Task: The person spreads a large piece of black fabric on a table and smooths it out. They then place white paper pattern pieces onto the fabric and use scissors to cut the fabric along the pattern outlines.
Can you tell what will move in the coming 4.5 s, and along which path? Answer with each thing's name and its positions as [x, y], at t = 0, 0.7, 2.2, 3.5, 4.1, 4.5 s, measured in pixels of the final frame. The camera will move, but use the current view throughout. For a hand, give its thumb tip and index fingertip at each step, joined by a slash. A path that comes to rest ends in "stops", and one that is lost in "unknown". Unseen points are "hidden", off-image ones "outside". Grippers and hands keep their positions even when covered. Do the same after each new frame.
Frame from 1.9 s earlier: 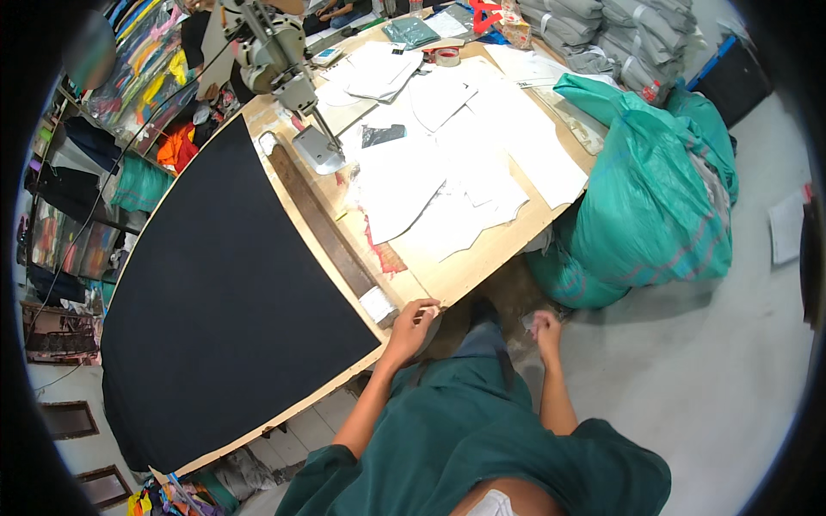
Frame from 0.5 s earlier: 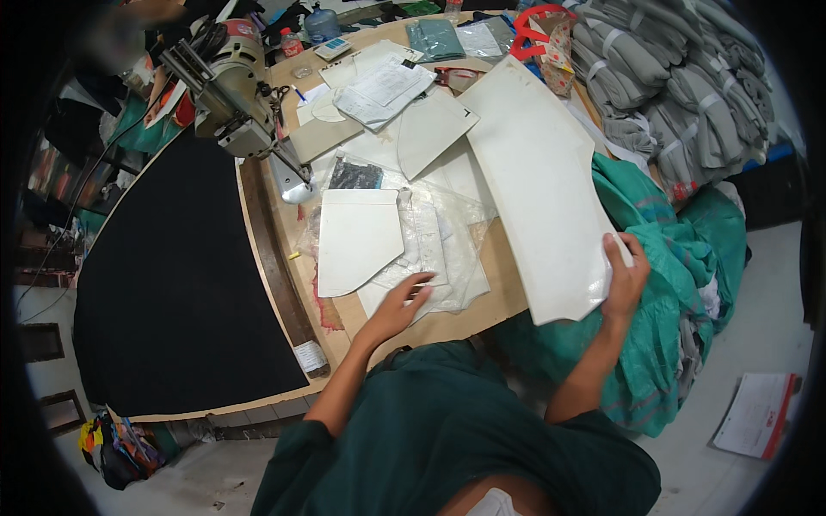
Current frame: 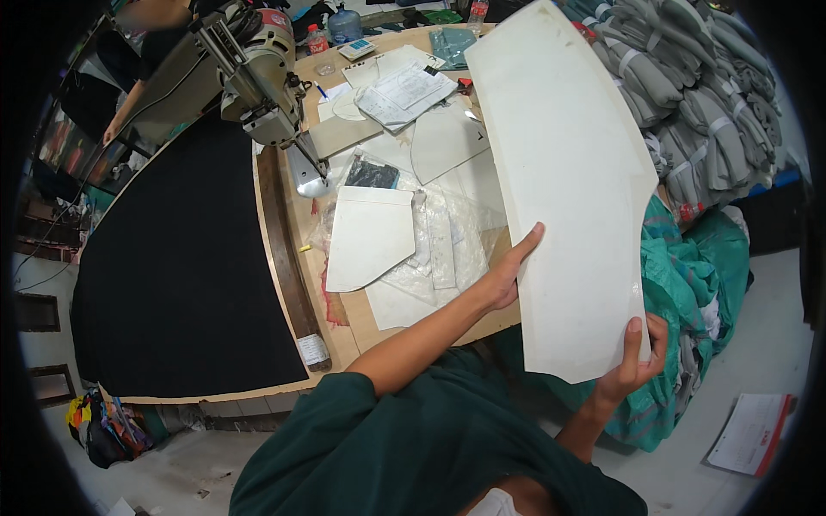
white bodice pattern marked S, with orange tape: [574, 193] [650, 216] [417, 254] [195, 301] stops
left hand: [539, 223]/[553, 230] [575, 351]/[611, 298] [350, 330]/[337, 299] [352, 319]/[347, 307] [379, 310]/[358, 305] [380, 307]/[363, 304]
right hand: [635, 319]/[634, 315] [587, 279]/[574, 252] [500, 361]/[494, 360] [497, 279]/[502, 268] [484, 277]/[485, 266] [490, 271]/[486, 271]

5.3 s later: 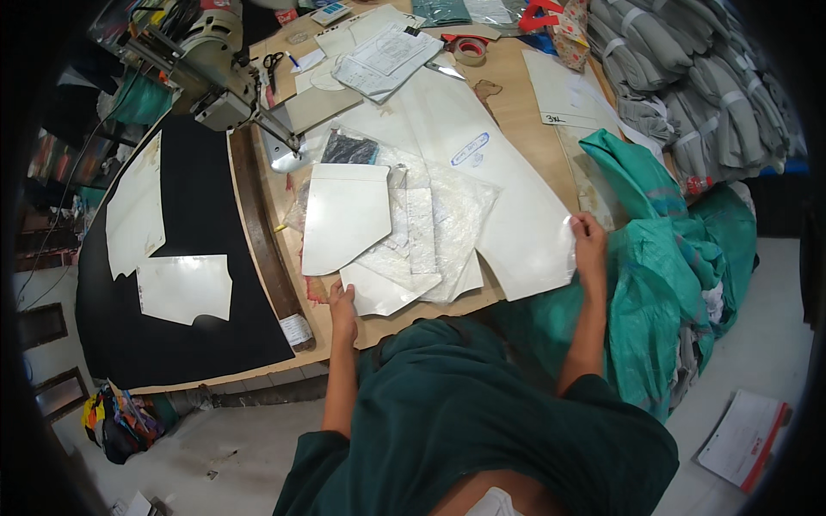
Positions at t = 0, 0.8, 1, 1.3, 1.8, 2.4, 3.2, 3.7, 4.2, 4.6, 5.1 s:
white bodice pattern marked M, with blue stamp: [497, 187] [562, 215] [499, 264] [419, 321] [248, 424] [184, 318] [176, 305] [183, 286] [189, 282] [190, 284] [185, 289]
left hand: [350, 285]/[347, 279] [348, 284]/[349, 276] [364, 287]/[353, 280] [369, 280]/[365, 267] [241, 358]/[273, 320] [254, 391]/[248, 383] [212, 304]/[198, 304] [191, 268]/[173, 269] [189, 267]/[176, 268] [192, 266]/[188, 262] [310, 251]/[300, 239]
right hand: [574, 221]/[572, 221] [685, 252]/[678, 248] unknown

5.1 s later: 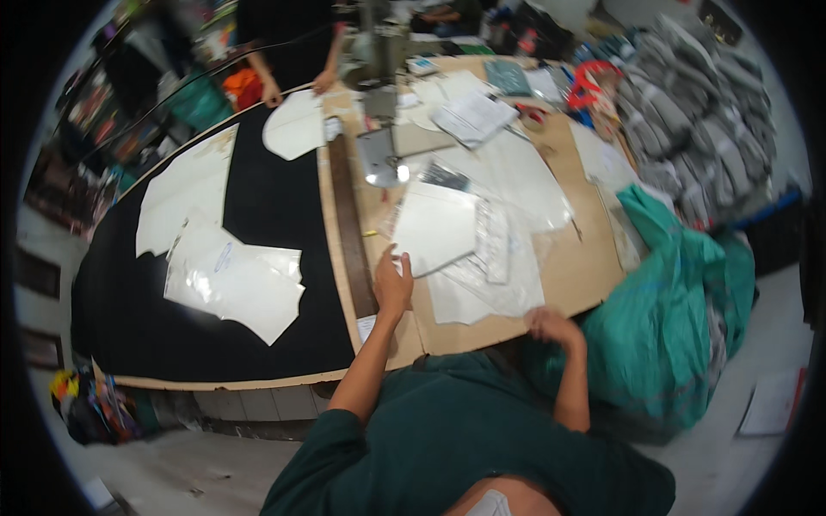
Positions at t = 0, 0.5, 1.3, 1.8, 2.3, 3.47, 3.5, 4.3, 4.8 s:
clear plastic bag of labels and tape: [492, 235] [486, 249] [541, 205] [661, 155] [616, 212] [599, 232] stops
white sleeve pattern marked XXL: [435, 227] [433, 228] [422, 240] [501, 221] [499, 243] [496, 262] [499, 261] [535, 168] [608, 161]
left hand: [404, 256]/[392, 245] [409, 252]/[382, 252] [420, 271]/[398, 263] [482, 269]/[494, 245] [463, 259]/[442, 242] [456, 273]/[449, 275] [457, 272]/[451, 275] [459, 265]/[454, 268] [465, 266]/[459, 269]
right hand: [535, 323]/[530, 326] [535, 265]/[542, 255] [558, 173]/[548, 179] [678, 100]/[671, 99] [658, 179]/[655, 184] [525, 250]/[526, 244] [529, 246]/[528, 241] [573, 164]/[574, 162] [596, 187]/[599, 181]

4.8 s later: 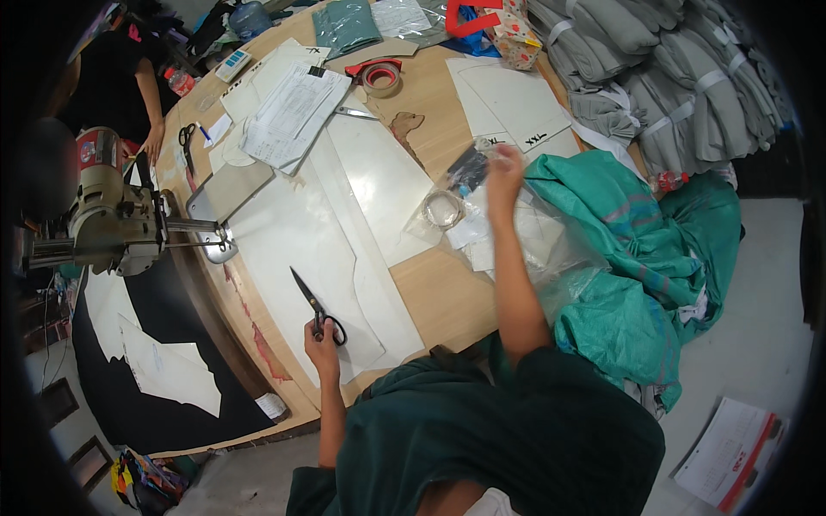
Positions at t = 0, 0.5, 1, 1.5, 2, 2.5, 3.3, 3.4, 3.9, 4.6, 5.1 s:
clear plastic bag of labels and tape: [497, 219] [497, 219] [497, 219] [497, 219] [497, 219] [497, 219] [497, 219] [497, 219] [510, 201] [495, 145] [463, 125]
black tailor's scissors: [318, 310] [353, 287] [391, 250] [403, 235] [410, 229] [432, 225] [421, 210] [419, 219] [424, 234] stops
large white bodice pattern: [294, 252] [294, 252] [316, 270] [340, 244] [345, 239] [366, 225] [378, 221] stops
large white bodice pattern: [365, 264] [365, 264] [365, 264] [380, 232] [388, 220] [412, 196] [476, 264] [479, 270] [479, 270] hidden hidden
left hand: [328, 321]/[325, 321] [345, 312]/[341, 301] [305, 304]/[279, 305] [329, 281]/[305, 283] [304, 264]/[279, 255] [337, 251]/[320, 228] [345, 269]/[343, 255] [348, 285]/[348, 271] [337, 331]/[340, 323] [344, 347]/[344, 339] [342, 399]/[339, 391]
right hand: [490, 162]/[496, 150] [349, 292]/[354, 287] [384, 252]/[394, 253] [396, 235]/[403, 237] [409, 236]/[417, 227] [436, 236]/[443, 221] [421, 226]/[430, 216] [420, 233]/[428, 218] [550, 248]/[558, 229] [566, 72]/[552, 52] [539, 118]/[535, 96]

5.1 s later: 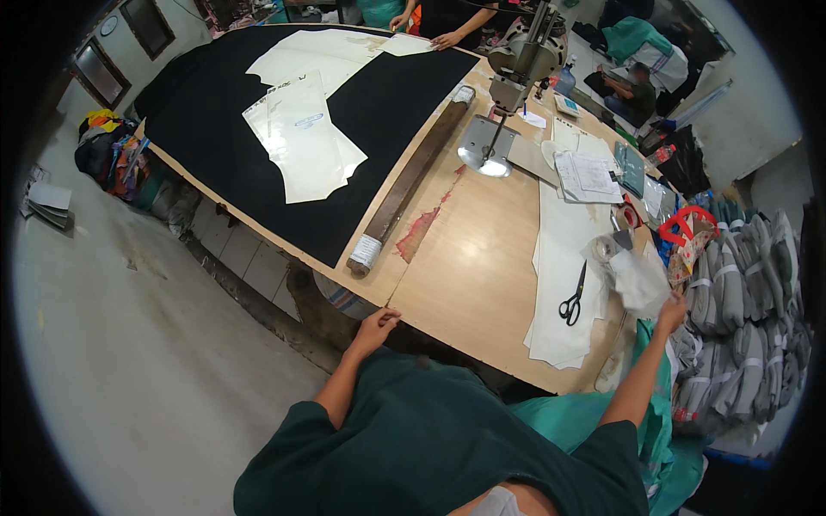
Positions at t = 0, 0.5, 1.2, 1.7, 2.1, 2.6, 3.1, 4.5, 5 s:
white bodice pattern marked S, with orange tape: [258, 120] [258, 120] [258, 120] [258, 120] [258, 120] [265, 118] [272, 115] [253, 121] [206, 106]
white bodice pattern marked M, with blue stamp: [307, 139] [307, 139] [307, 139] [307, 139] [305, 137] [274, 125] [221, 117] [174, 138] [153, 145]
clear plastic bag of labels and tape: [632, 275] [618, 286] stops
left hand: [394, 322]/[398, 315] [299, 336]/[302, 336] [261, 347]/[266, 344] [235, 264]/[241, 264] [230, 186]/[238, 184] [274, 142]/[277, 147] [279, 136]/[282, 145] [210, 109]/[217, 108] [171, 119]/[174, 118]
right hand: [672, 301]/[677, 291] [450, 293]/[454, 275] [426, 255]/[436, 255] [413, 201]/[418, 206] [347, 186]/[370, 180] [328, 174]/[337, 178] [233, 216]/[243, 228] [181, 277]/[187, 287] [159, 255]/[163, 261]

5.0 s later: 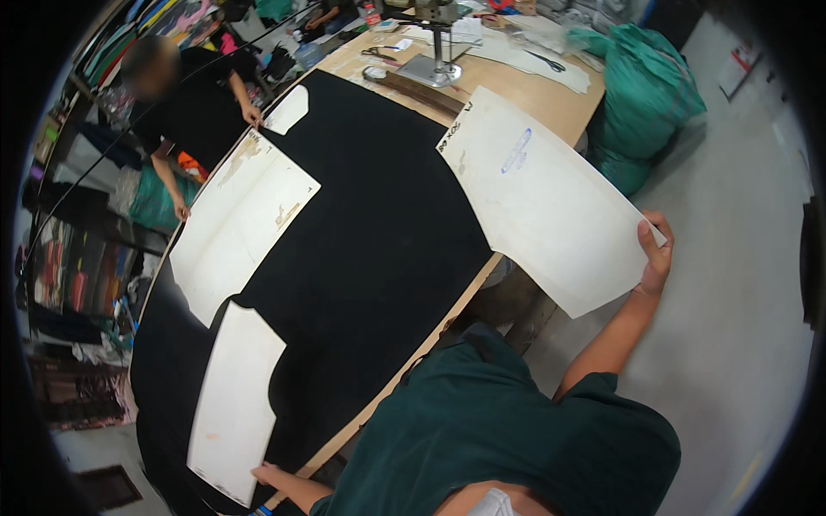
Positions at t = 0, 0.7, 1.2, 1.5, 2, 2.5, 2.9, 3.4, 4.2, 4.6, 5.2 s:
white bodice pattern marked S, with orange tape: [236, 400] [275, 374] stops
white bodice pattern marked M, with blue stamp: [549, 200] [396, 129] [313, 262] [385, 265] [381, 271] [394, 252] [405, 251] [408, 253] [404, 265] [400, 268] [407, 266]
left hand: [241, 461]/[240, 458] [382, 189]/[357, 174] [286, 200]/[298, 190] [302, 205]/[336, 201] [318, 188]/[357, 183] [344, 174]/[376, 167] [348, 187]/[375, 176] [348, 194]/[370, 180] [362, 218]/[367, 202] [358, 227]/[364, 210] [362, 226]/[368, 207]
right hand: [641, 222]/[639, 228] [454, 43]/[438, 45] [467, 76]/[455, 74] [472, 144]/[451, 172] [460, 195]/[457, 209] [474, 185]/[473, 193] [477, 177]/[477, 185] [479, 170]/[478, 178] [486, 210]/[485, 219] [487, 210]/[486, 221] [485, 200]/[484, 209]

